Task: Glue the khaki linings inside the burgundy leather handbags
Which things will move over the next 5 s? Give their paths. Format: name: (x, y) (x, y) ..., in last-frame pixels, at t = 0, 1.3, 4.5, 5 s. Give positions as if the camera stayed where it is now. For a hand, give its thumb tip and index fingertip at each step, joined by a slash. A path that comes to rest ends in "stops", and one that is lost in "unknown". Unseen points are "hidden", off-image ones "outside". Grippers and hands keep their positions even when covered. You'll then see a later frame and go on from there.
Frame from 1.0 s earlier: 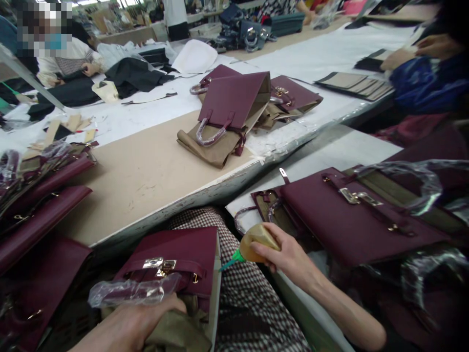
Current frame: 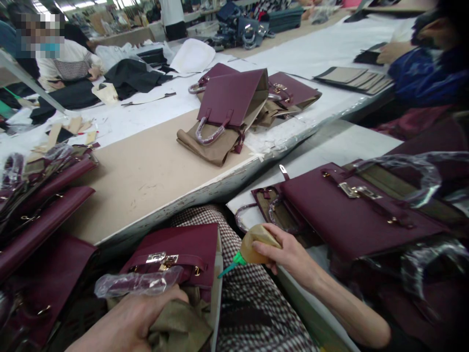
yellow glue bottle with green nozzle: (257, 245) (266, 272) hidden hidden
burgundy leather handbag with khaki lining: (173, 280) (173, 284) (172, 326) (176, 296)
left hand: (176, 339)/(183, 336) (172, 344)/(180, 339) (107, 330)/(133, 310) (410, 231)/(391, 188)
right hand: (251, 241)/(251, 234) (261, 270)/(259, 248) unknown

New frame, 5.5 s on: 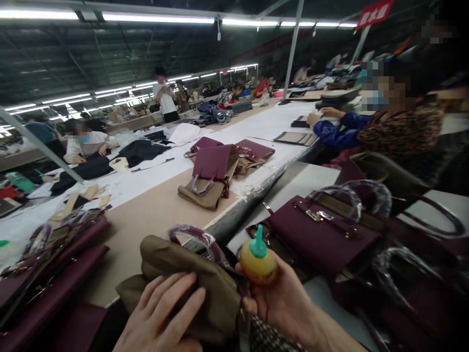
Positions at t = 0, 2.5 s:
yellow glue bottle with green nozzle: (258, 261) (285, 267)
burgundy leather handbag with khaki lining: (194, 288) (210, 290)
left hand: (191, 324)/(201, 297) (198, 285)/(194, 298)
right hand: (257, 248)/(240, 262) (289, 250)/(264, 257)

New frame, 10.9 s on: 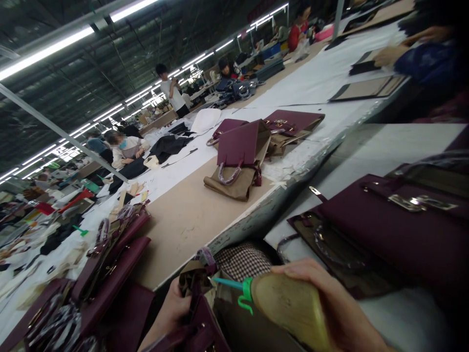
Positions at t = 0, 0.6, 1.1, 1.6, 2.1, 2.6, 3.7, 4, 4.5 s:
yellow glue bottle with green nozzle: (286, 305) hidden hidden (281, 258) (287, 268) (290, 275) (312, 294) (312, 298) (311, 277)
burgundy leather handbag with khaki lining: (209, 318) (213, 315) (207, 311) (219, 308) (223, 316) (223, 318) (229, 334) (219, 335) (195, 338)
left hand: (209, 296)/(204, 280) (210, 297)/(204, 278) (205, 278)/(216, 268) (222, 267)/(226, 257) (222, 268)/(226, 258) (220, 268)/(226, 258) (224, 301)/(230, 283) unknown

